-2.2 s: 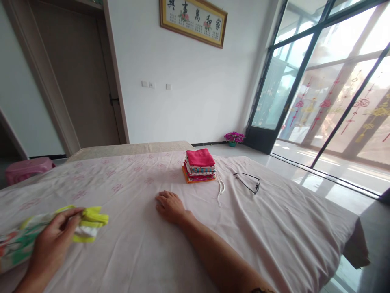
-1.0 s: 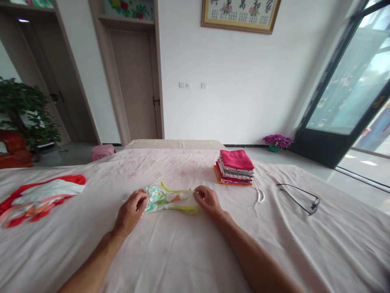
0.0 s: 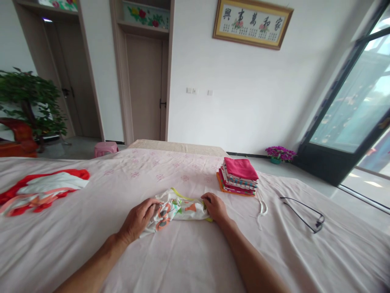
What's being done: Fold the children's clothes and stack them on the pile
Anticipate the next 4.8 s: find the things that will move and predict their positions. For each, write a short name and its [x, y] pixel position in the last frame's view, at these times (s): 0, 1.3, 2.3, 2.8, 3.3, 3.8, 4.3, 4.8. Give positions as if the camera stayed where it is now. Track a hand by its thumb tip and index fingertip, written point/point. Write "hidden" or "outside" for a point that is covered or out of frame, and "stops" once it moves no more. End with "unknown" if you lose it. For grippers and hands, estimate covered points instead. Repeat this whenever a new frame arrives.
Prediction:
white printed child's tank top with yellow-green trim: [175, 208] [173, 212] [171, 179] [173, 148] [172, 183] [172, 183] [170, 199] [169, 203]
left hand: [153, 206]/[159, 205] [166, 237]/[174, 236] [128, 171]/[125, 167] [130, 155]/[131, 155] [142, 189]/[145, 183] [138, 192]/[140, 190] [117, 222]/[126, 220] [139, 206]/[145, 210]
right hand: [206, 200]/[202, 199] [176, 191]/[171, 184] [225, 151]/[224, 152] [218, 149]/[217, 148] [208, 191]/[205, 184] [211, 193]/[207, 184] [226, 216]/[216, 211] [219, 202]/[211, 201]

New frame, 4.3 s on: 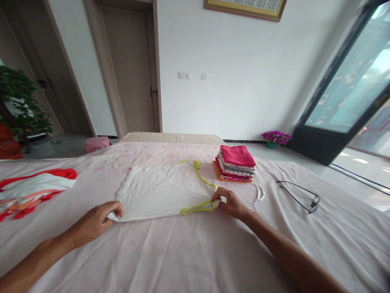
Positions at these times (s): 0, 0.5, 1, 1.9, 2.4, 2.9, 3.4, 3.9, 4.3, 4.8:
left hand: [107, 221]/[117, 218] [130, 203]/[138, 206] [166, 178]/[163, 171] [164, 177]/[161, 168] [148, 190]/[143, 181] [141, 191]/[139, 183] [139, 201]/[139, 190] [138, 202]/[141, 198] [210, 235]/[210, 226] [214, 224]/[216, 225]
right hand: [223, 205]/[212, 201] [216, 192]/[207, 192] [179, 188]/[181, 177] [188, 185]/[190, 175] [189, 185]/[189, 176] [186, 186]/[188, 176] [195, 200]/[194, 187] [220, 187]/[217, 191] stops

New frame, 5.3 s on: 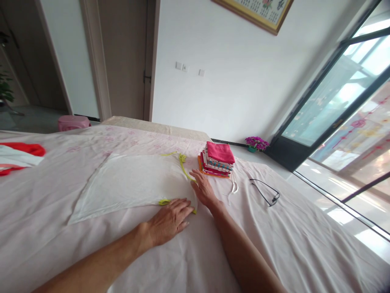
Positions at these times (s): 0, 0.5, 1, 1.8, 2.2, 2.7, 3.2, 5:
left hand: [187, 222]/[195, 211] [133, 216]/[139, 198] [114, 216]/[122, 195] [112, 217]/[121, 196] [112, 218]/[122, 196] [112, 218]/[122, 196] [112, 217]/[122, 196] [71, 217]/[88, 213]
right hand: [194, 182]/[191, 174] [191, 189]/[191, 178] [186, 189]/[187, 176] [193, 186]/[193, 178] [199, 188]/[203, 193] [195, 188]/[195, 184] [185, 188]/[184, 183] [188, 207]/[181, 203]

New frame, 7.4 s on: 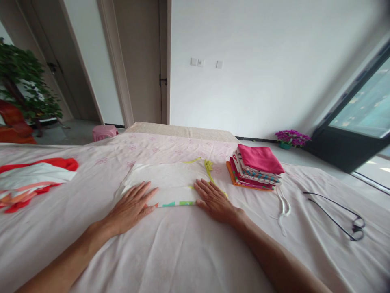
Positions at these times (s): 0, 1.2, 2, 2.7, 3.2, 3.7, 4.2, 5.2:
left hand: [151, 207]/[157, 190] [155, 198]/[158, 185] [148, 186]/[152, 182] [141, 166]/[143, 165] [133, 179]/[136, 178] [131, 186]/[134, 185] [144, 182]/[152, 181] [150, 190]/[148, 177]
right hand: [198, 202]/[194, 185] [205, 162]/[203, 159] [201, 164]/[201, 164] [204, 165]/[200, 163] [210, 173]/[204, 174] [212, 178]/[206, 179] [215, 175]/[206, 174] [197, 189]/[200, 175]

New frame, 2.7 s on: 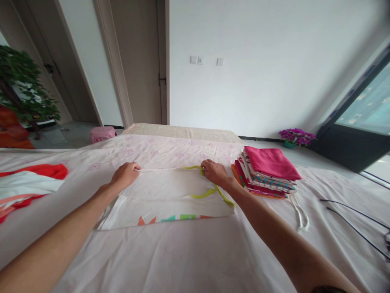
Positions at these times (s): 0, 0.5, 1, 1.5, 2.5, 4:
left hand: [137, 172]/[139, 171] [127, 189]/[131, 187] [124, 197]/[128, 195] [138, 193]/[148, 191] [146, 201]/[145, 185] [113, 204]/[111, 205]
right hand: [207, 170]/[202, 168] [214, 180]/[208, 181] [217, 186]/[210, 186] [220, 182]/[210, 181] [200, 199]/[203, 182] [200, 204]/[200, 188]

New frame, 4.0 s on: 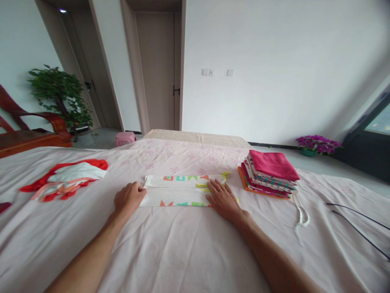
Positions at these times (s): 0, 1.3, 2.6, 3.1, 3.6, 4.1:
left hand: [143, 189]/[141, 190] [145, 190]/[144, 189] [146, 181]/[149, 179] [162, 184]/[165, 176] [156, 185]/[157, 180] [150, 184]/[140, 185]

